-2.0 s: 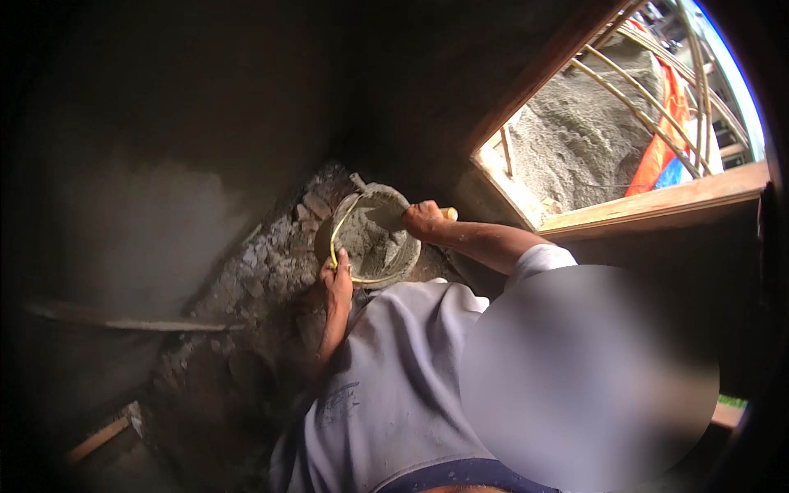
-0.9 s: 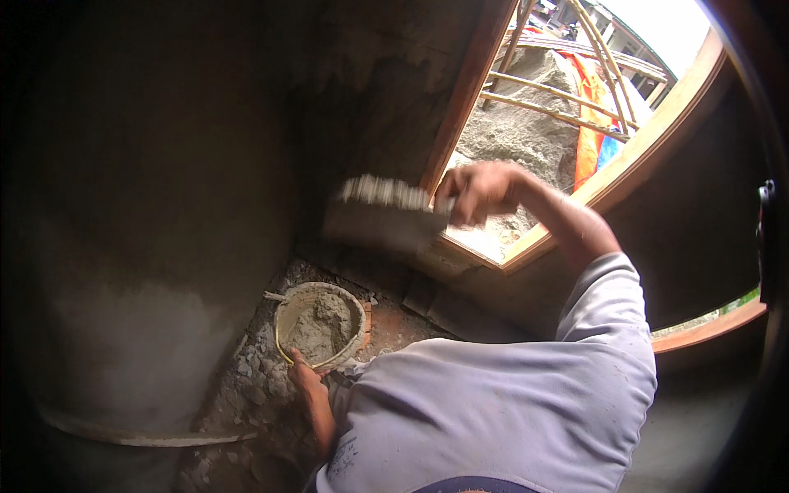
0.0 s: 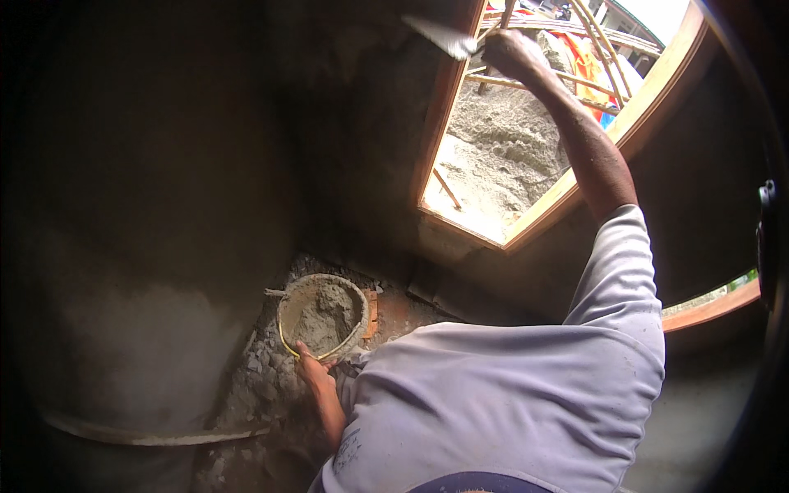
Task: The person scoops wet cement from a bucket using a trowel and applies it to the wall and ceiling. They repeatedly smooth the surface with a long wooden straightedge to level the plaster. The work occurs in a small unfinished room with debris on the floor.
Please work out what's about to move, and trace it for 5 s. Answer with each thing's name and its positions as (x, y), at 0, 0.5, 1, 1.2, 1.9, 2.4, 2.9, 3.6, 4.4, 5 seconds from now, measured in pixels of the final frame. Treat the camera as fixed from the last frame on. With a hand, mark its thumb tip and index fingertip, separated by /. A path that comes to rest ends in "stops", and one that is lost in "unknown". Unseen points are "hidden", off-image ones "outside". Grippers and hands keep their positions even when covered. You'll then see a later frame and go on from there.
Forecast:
cement bucket with yellow handle: (323, 317) (329, 313) (332, 316) (332, 315) (327, 311) (305, 310) (305, 306) (335, 312) (322, 305) (301, 296)
steel trowel with wooden handle: (446, 38) (358, 302) (331, 327) (334, 296) (339, 309) (258, 279) (339, 43) (330, 303) (333, 302) (237, 211)
left hand: (298, 341)/(310, 343) (302, 338)/(314, 343) (312, 338)/(320, 348) (312, 338)/(321, 351) (300, 338)/(311, 345) (280, 334)/(293, 340) (284, 328)/(291, 338) (311, 330)/(315, 344) (291, 327)/(302, 335) (275, 313)/(272, 316)
right hand: (485, 55)/(487, 53) (373, 289)/(374, 286) (363, 326)/(362, 325) (371, 300)/(371, 298) (372, 312)/(373, 307) (313, 260)/(309, 256) (377, 79)/(376, 69) (365, 308)/(364, 309) (368, 302)/(369, 299) (277, 203)/(278, 208)

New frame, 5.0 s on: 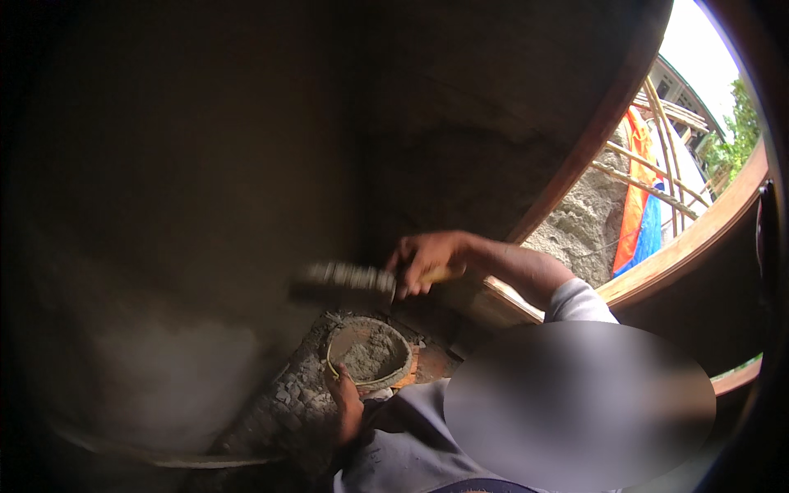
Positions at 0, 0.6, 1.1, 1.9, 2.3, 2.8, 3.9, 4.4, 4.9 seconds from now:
cement bucket with yellow handle: (369, 354) (363, 331) (371, 321) (349, 314) (343, 324) (315, 346) (331, 339) stops
steel trowel with wooden handle: (349, 283) (380, 266) (375, 309) (356, 330) (355, 313) (473, 241) (487, 190) (530, 189) (481, 231)
left hand: (341, 368)/(333, 367) (328, 323)/(335, 336) (345, 312)/(342, 330) (320, 308)/(321, 327) (301, 321)/(312, 333) (276, 347)/(283, 361) (289, 335)/(295, 344) (289, 334)/(297, 344) (292, 329)/(297, 338)
right hand: (403, 287)/(395, 287) (427, 304)/(425, 296) (406, 338)/(407, 335) (381, 348)/(382, 339) (401, 325)/(402, 319) (510, 239)/(504, 233) (525, 214)/(528, 209) (574, 209)/(576, 202) (518, 248)/(521, 247)

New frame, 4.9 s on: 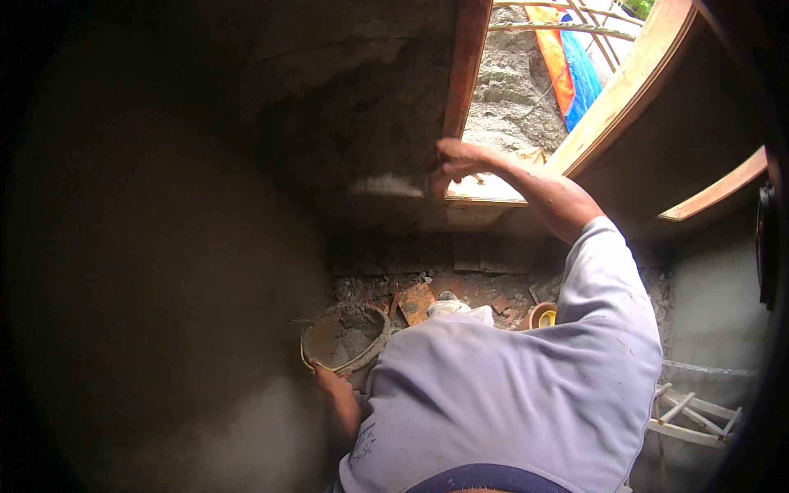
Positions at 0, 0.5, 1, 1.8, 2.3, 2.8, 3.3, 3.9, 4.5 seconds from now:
cement bucket with yellow handle: (344, 338) (344, 338) (346, 333) (350, 325) (350, 328) (355, 316) (363, 306) (363, 309) (353, 310)
steel trowel with wooden handle: (392, 186) (385, 178) (431, 104) (434, 112) (443, 134) (376, 201) (366, 287) (375, 279) (365, 306)
left hand: (307, 357)/(318, 358) (307, 359)/(318, 360) (309, 353)/(319, 354) (312, 342)/(321, 344) (313, 346)/(325, 347) (320, 331)/(328, 333) (323, 312)/(331, 312) (341, 307)/(349, 322) (318, 325)/(323, 328)
right hand: (435, 180)/(439, 174) (424, 170)/(428, 165) (480, 107)/(482, 101) (476, 135)/(477, 133) (495, 130)/(498, 126) (432, 219)/(430, 220) (407, 273)/(402, 263) (411, 286)/(411, 283) (401, 313)/(399, 307)

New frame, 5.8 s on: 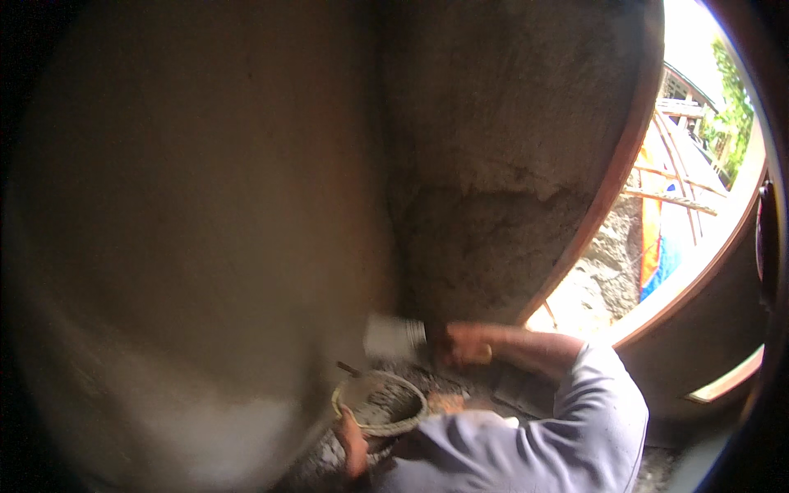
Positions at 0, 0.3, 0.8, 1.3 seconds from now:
cement bucket with yellow handle: (378, 403) (412, 383) (424, 383) (413, 379)
steel trowel with wooden handle: (398, 336) (406, 373) (428, 393) (426, 403)
left hand: (335, 409)/(343, 419) (381, 382)/(378, 390) (417, 380)/(412, 378) (414, 373)/(408, 384)
right hand: (437, 356)/(431, 352) (427, 393)/(425, 392) (449, 401)/(444, 398) (439, 414)/(433, 412)

